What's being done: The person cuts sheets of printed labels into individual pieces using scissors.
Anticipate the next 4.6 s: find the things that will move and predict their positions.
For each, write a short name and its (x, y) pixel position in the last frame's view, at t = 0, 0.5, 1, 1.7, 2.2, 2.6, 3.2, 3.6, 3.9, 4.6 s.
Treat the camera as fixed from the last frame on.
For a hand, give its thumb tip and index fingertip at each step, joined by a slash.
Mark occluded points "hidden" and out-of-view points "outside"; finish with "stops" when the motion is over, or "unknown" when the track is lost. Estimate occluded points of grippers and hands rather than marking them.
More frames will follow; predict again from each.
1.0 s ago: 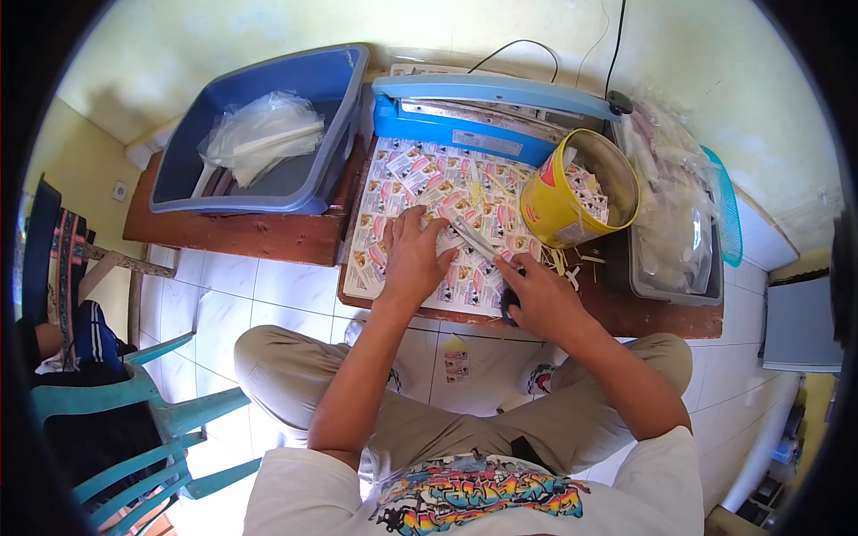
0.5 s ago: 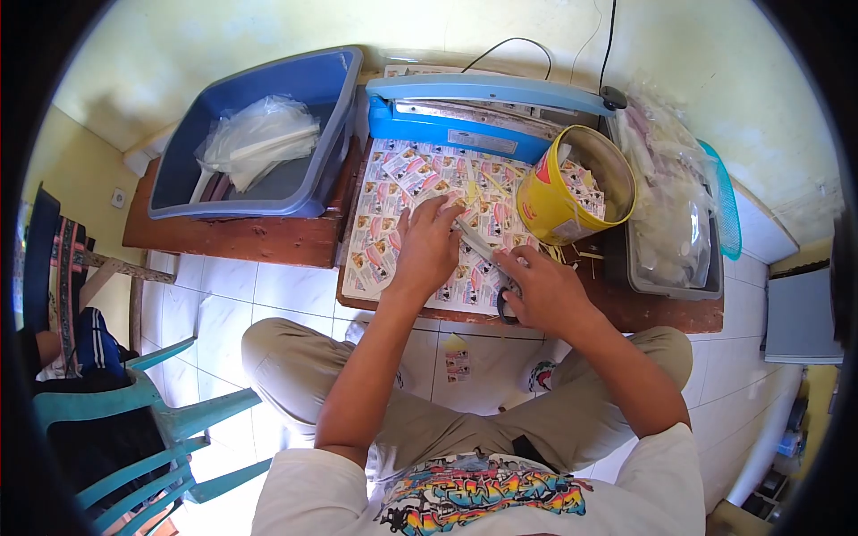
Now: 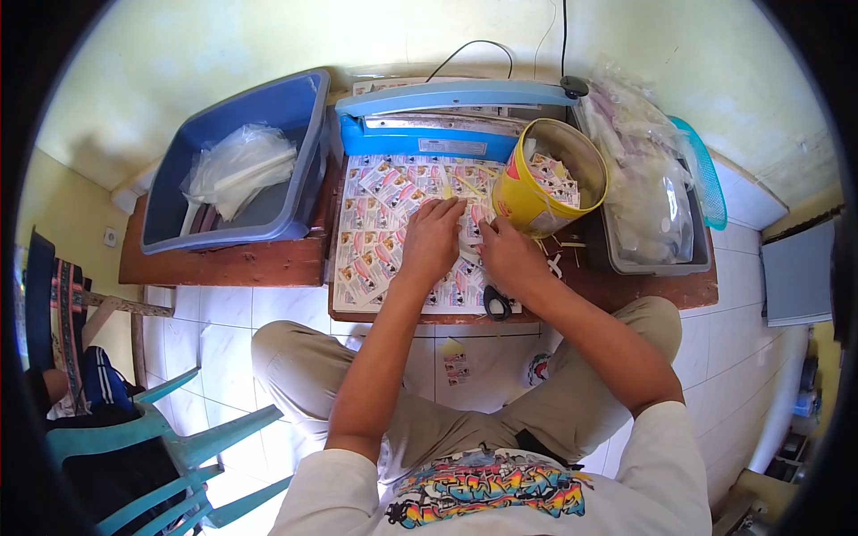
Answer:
black-handled scissors: (489, 287) (489, 287) (489, 287) (489, 287) (489, 287) (489, 287) (485, 286) (485, 272) (490, 263) (482, 289)
small stack of printed labels: hidden (466, 224) (453, 224) (438, 239) (450, 252) (453, 253) (460, 249) (461, 231) (463, 214) (426, 201)
left hand: (454, 226)/(461, 202) (456, 227)/(461, 201) (438, 216)/(437, 204) (424, 252)/(415, 216) (438, 277)/(439, 238) (442, 277)/(441, 243) (452, 269)/(449, 240) (453, 255)/(451, 225) (454, 241)/(452, 207) (421, 225)/(420, 200)
right hand: (482, 249)/(484, 227) (477, 244)/(477, 218) (469, 233)/(475, 215) (456, 236)/(449, 224) (457, 245)/(449, 230) (477, 258)/(474, 225) (501, 300)/(481, 261) (500, 301)/(482, 253) (499, 310)/(491, 248) (471, 328)/(473, 256)

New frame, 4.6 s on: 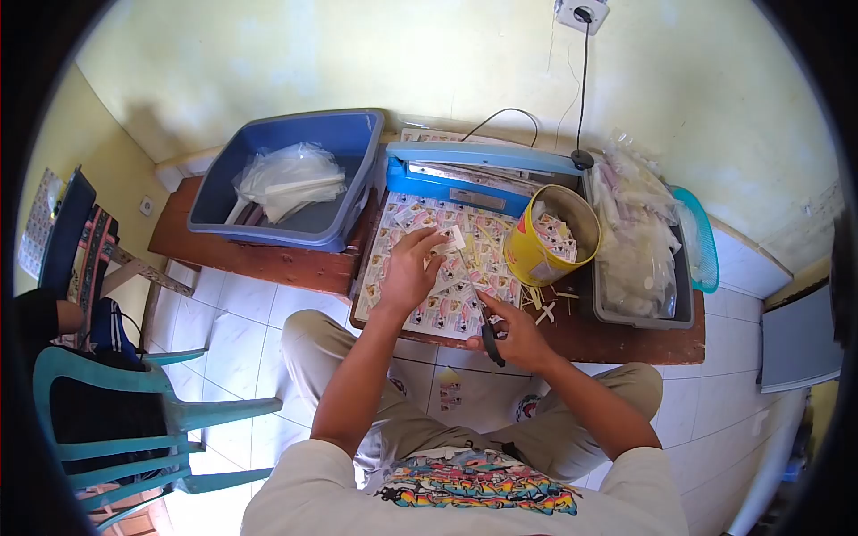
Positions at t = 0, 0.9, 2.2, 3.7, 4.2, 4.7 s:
black-handled scissors: (483, 319) (491, 299) stops
small stack of printed labels: (449, 240) (466, 246) stops
left hand: (442, 259)/(444, 238) (461, 264)/(464, 242) stops
right hand: (469, 347)/(480, 291) (476, 326)/(485, 273) (476, 320)/(486, 270) (473, 321)/(483, 273) stops

